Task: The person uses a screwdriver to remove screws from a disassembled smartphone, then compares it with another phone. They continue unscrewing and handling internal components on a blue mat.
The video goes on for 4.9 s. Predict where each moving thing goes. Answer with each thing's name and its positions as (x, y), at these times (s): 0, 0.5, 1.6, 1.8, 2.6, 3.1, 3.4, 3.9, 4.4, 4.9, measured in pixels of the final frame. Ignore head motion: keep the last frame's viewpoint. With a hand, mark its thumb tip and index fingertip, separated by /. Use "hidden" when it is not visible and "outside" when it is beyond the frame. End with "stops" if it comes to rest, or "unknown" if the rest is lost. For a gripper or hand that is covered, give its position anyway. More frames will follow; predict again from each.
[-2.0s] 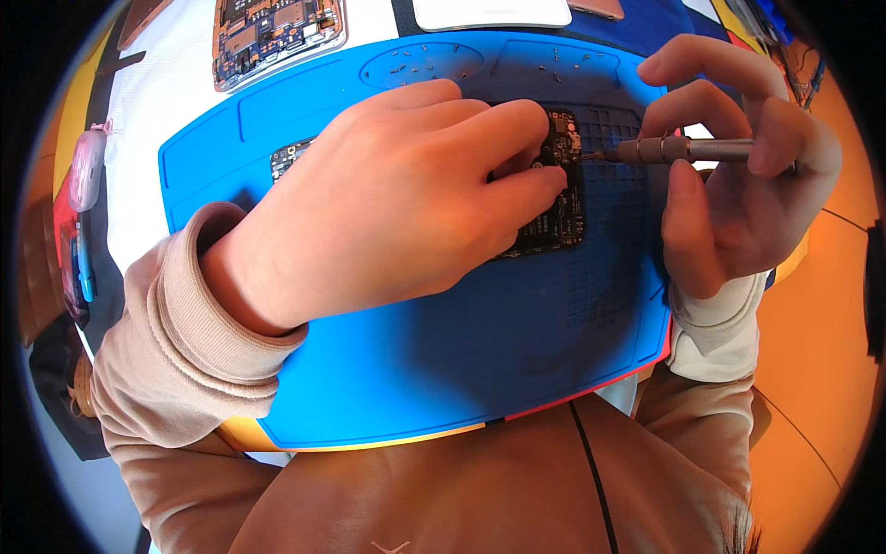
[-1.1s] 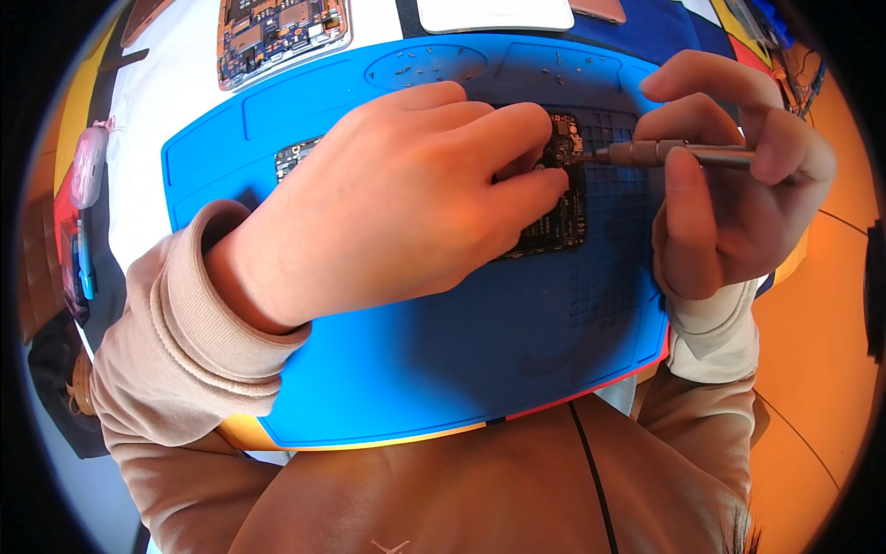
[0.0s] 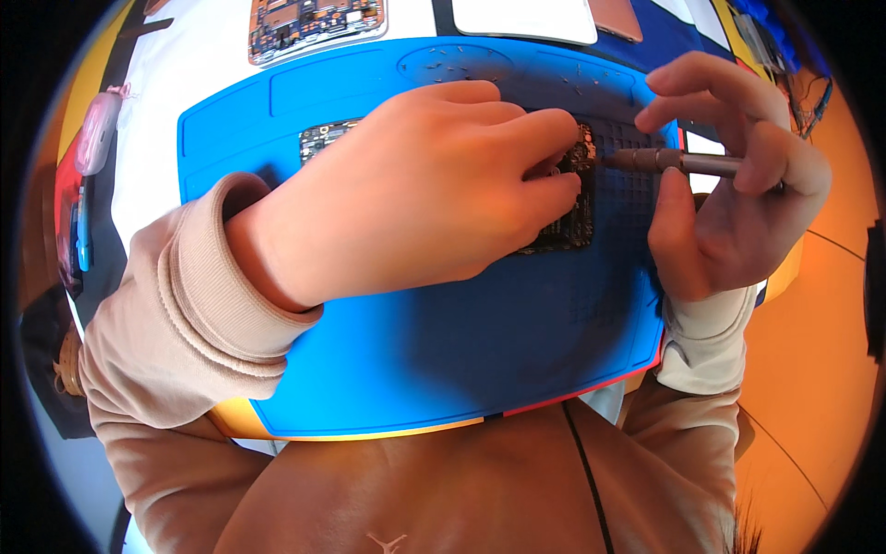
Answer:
metal precision screwdriver: (695, 163) (673, 157) (655, 143) (660, 144) (626, 169) (591, 163) (588, 160) (579, 156) (575, 151) (587, 137)
left hand: (497, 205)/(574, 186) (471, 205)/(542, 187) (471, 197)/(537, 175) (473, 188)/(535, 168) (457, 189)/(523, 172) (452, 187)/(512, 167) (466, 189)/(489, 172) (444, 173)/(510, 161) (448, 167)/(507, 161) (451, 163)/(509, 158)
right hand: (639, 142)/(742, 174) (624, 148)/(727, 162) (653, 147)/(732, 141) (662, 138)/(736, 135) (546, 149)/(546, 129) (540, 153)/(544, 133) (540, 154)/(540, 134) (535, 151)/(538, 133) (535, 147)/(538, 134) (544, 146)/(545, 130)

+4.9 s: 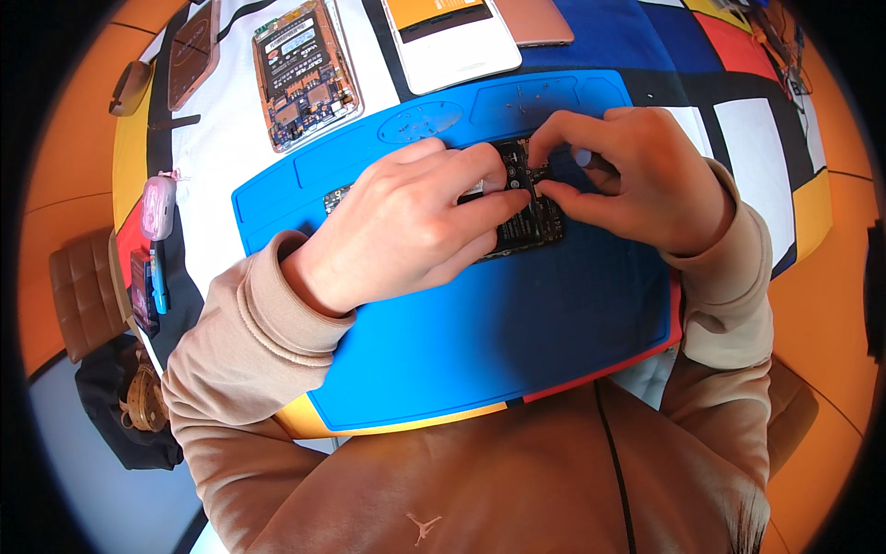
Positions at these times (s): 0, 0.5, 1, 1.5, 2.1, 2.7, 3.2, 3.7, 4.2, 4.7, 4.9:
metal precision screwdriver: (592, 163) (593, 147) (599, 163) (588, 170) (591, 164) (592, 157) (586, 166) (575, 167) (586, 158) (579, 176) (568, 176)
right hand: (554, 181)/(549, 167) (553, 166)/(548, 148) (550, 169)/(545, 153) (561, 169)/(552, 157) (552, 164)/(550, 154) (559, 163)/(546, 148) (549, 172)/(538, 150) (542, 168)/(542, 153) (549, 174)/(550, 156) (551, 176)/(546, 165) (545, 175)/(542, 166)

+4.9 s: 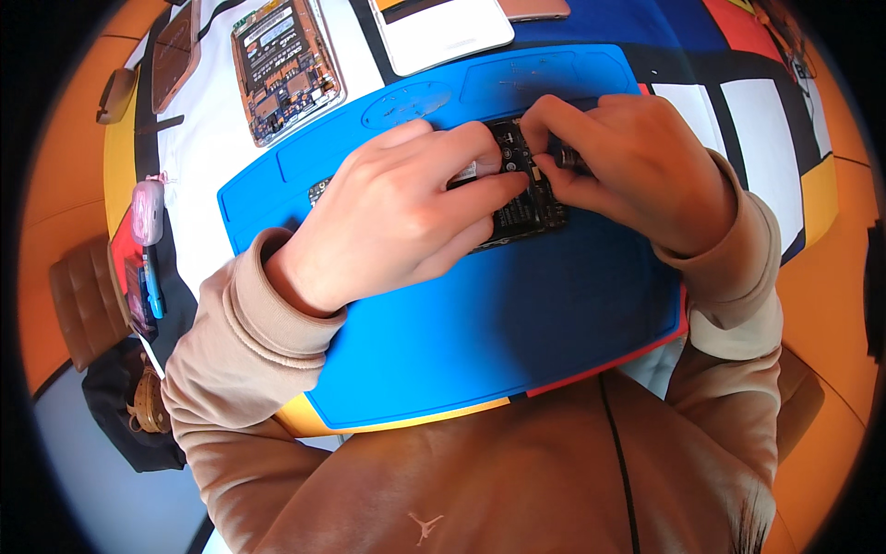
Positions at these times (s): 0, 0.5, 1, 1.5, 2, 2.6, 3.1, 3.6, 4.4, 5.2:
metal precision screwdriver: (573, 161) (608, 76) (666, 38) (661, 155) (687, 121) (622, 73) (554, 76) (565, 45) (617, 49) (613, 27)
opened phone with black battery: (515, 212) (515, 212) (515, 212) (515, 212) (515, 212) (515, 212) (455, 232) (438, 149) outside outside
rose-gold phone back cover with battery: (533, 8) (533, 8) (533, 8) (533, 8) (533, 8) (533, 8) (533, 8) (533, 8) (533, 8) outside
left hand: (471, 213)/(507, 191) (466, 204)/(507, 186) (468, 204)/(510, 186) (464, 233)/(517, 224) (460, 186)/(495, 163) (442, 259)/(423, 137) (435, 232)/(430, 181) (278, 43)/(335, 34) outside outside
right hand: (547, 160)/(543, 149) (571, 78)/(575, 71) (621, 37)/(605, 22) (625, 130)/(595, 93) (712, 74)/(667, 40) (630, 1)/outside (496, 102)/(492, 89) (508, 46)/(480, 69) outside (569, 9)/(548, 6)

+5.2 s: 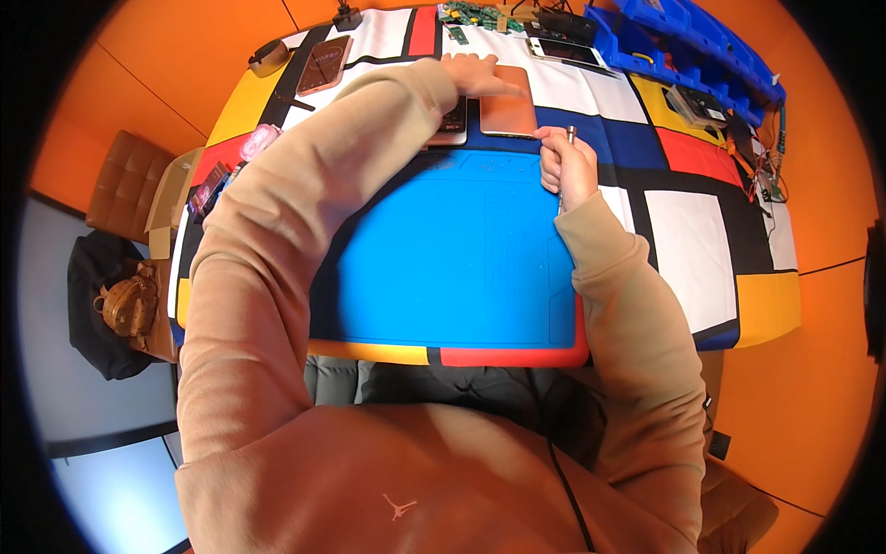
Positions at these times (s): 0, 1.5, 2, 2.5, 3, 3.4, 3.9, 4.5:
metal precision screwdriver: (569, 150) (480, 213) (470, 212) hidden hidden hidden hidden (484, 174)
rose-gold phone back cover with battery: (507, 102) (387, 185) (360, 189) (367, 197) (359, 191) (355, 188) (357, 191) (355, 201)
phone body with orange flex cable: hidden (425, 181) (419, 193) (449, 175) (457, 176) (457, 175) (458, 173) (443, 191)
left hand: (517, 99)/(488, 67) (415, 165)/(435, 153) (407, 220)/(415, 159) (397, 221)/(409, 184) (398, 217)/(412, 185) (396, 199)/(410, 173) (379, 173)/(405, 163) (360, 169)/(395, 170)
right hand: (544, 136)/(533, 133) (437, 234)/(446, 190) (440, 233)/(429, 202) (478, 208)/(451, 198) (495, 217)/(463, 203) (493, 211)/(459, 194) (494, 201)/(459, 187) (471, 186)/(445, 189)

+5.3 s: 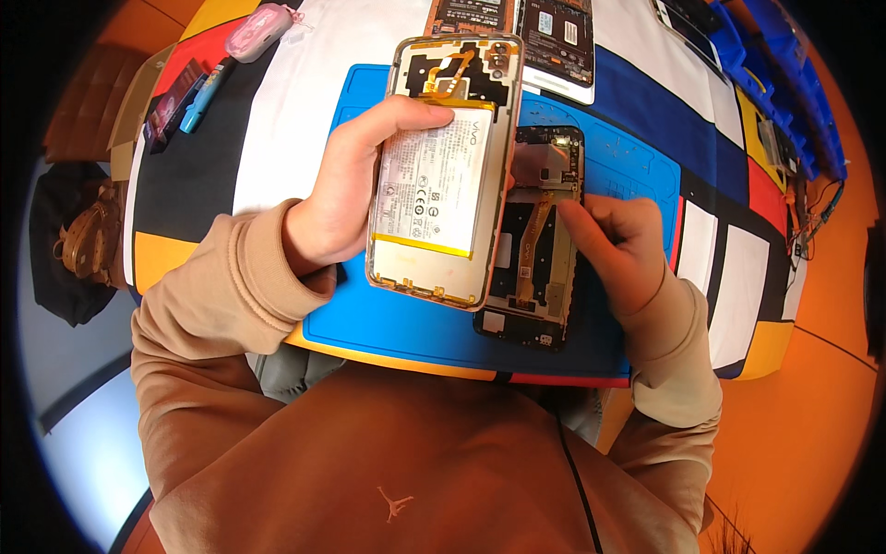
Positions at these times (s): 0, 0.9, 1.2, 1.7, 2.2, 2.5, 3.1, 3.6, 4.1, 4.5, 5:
metal precision screwdriver: hidden (697, 156) (686, 131) (695, 126) (666, 168) (665, 165) (659, 184) (716, 165) (703, 167) (743, 178) (728, 186)
rose-gold phone back cover with battery: (443, 169) (612, 86) (647, 83) (631, 78) stops
phone body with orange flex cable: (534, 235) (527, 235) (527, 235) (527, 235) (530, 234) (534, 251) (533, 251) (529, 253) (529, 253) (529, 253) (532, 267)
left hand: (419, 93)/(500, 130) (449, 99)/(518, 133) (457, 108)/(508, 154) (465, 142)/(486, 175) (488, 221)/(529, 146) (494, 232)/(548, 184) (486, 222)/(555, 192) (487, 220)/(552, 190) (485, 220)/(551, 190) (484, 220)/(549, 191) (482, 229)/(544, 217)
right hand: (550, 218)/(579, 249) (670, 143)/(655, 172) (666, 113)/(651, 124) (673, 117)/(665, 93) (682, 154)/(690, 114) (680, 147)/(685, 119) (673, 146)/(700, 131) (744, 153)/(759, 132) (668, 153)/(669, 114) (718, 157)/(685, 136) (730, 139)/(682, 129)

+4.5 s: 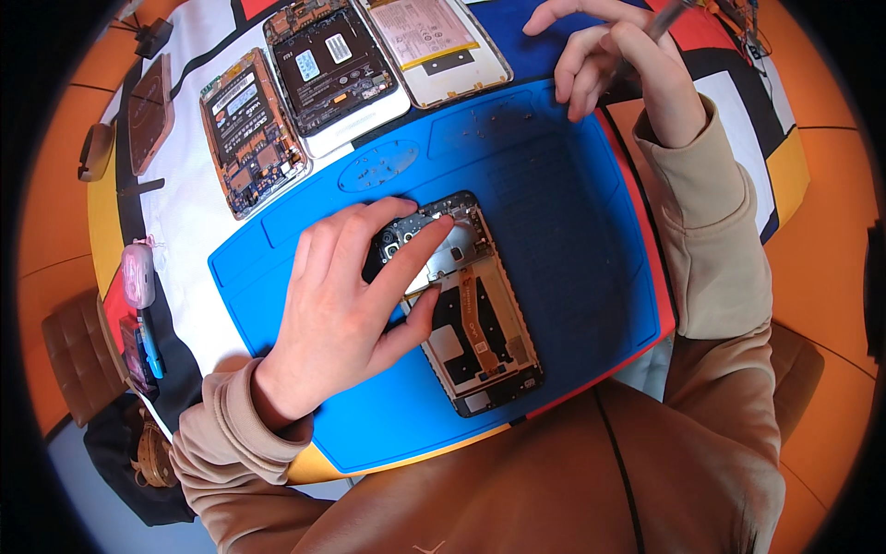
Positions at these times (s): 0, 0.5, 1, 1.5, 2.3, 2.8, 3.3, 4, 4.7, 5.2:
metal precision screwdriver: (648, 36) (632, 69) (545, 157) (548, 160) (550, 168) (570, 175) (556, 170) (550, 181) (555, 173) (554, 172)
phone body with orange flex cable: (464, 303) (473, 318) stops
left hand: (406, 298)/(439, 230) (410, 307)/(453, 260) stops
right hand: (599, 33)/(544, 39) (588, 5)/(523, 43) (503, 145)/(512, 70) (489, 170)/(512, 70) (498, 174)/(522, 106) (512, 176)/(541, 135) (512, 178)/(544, 135) (465, 167)/(540, 146) (545, 174)/(561, 163) (536, 185)/(561, 148)

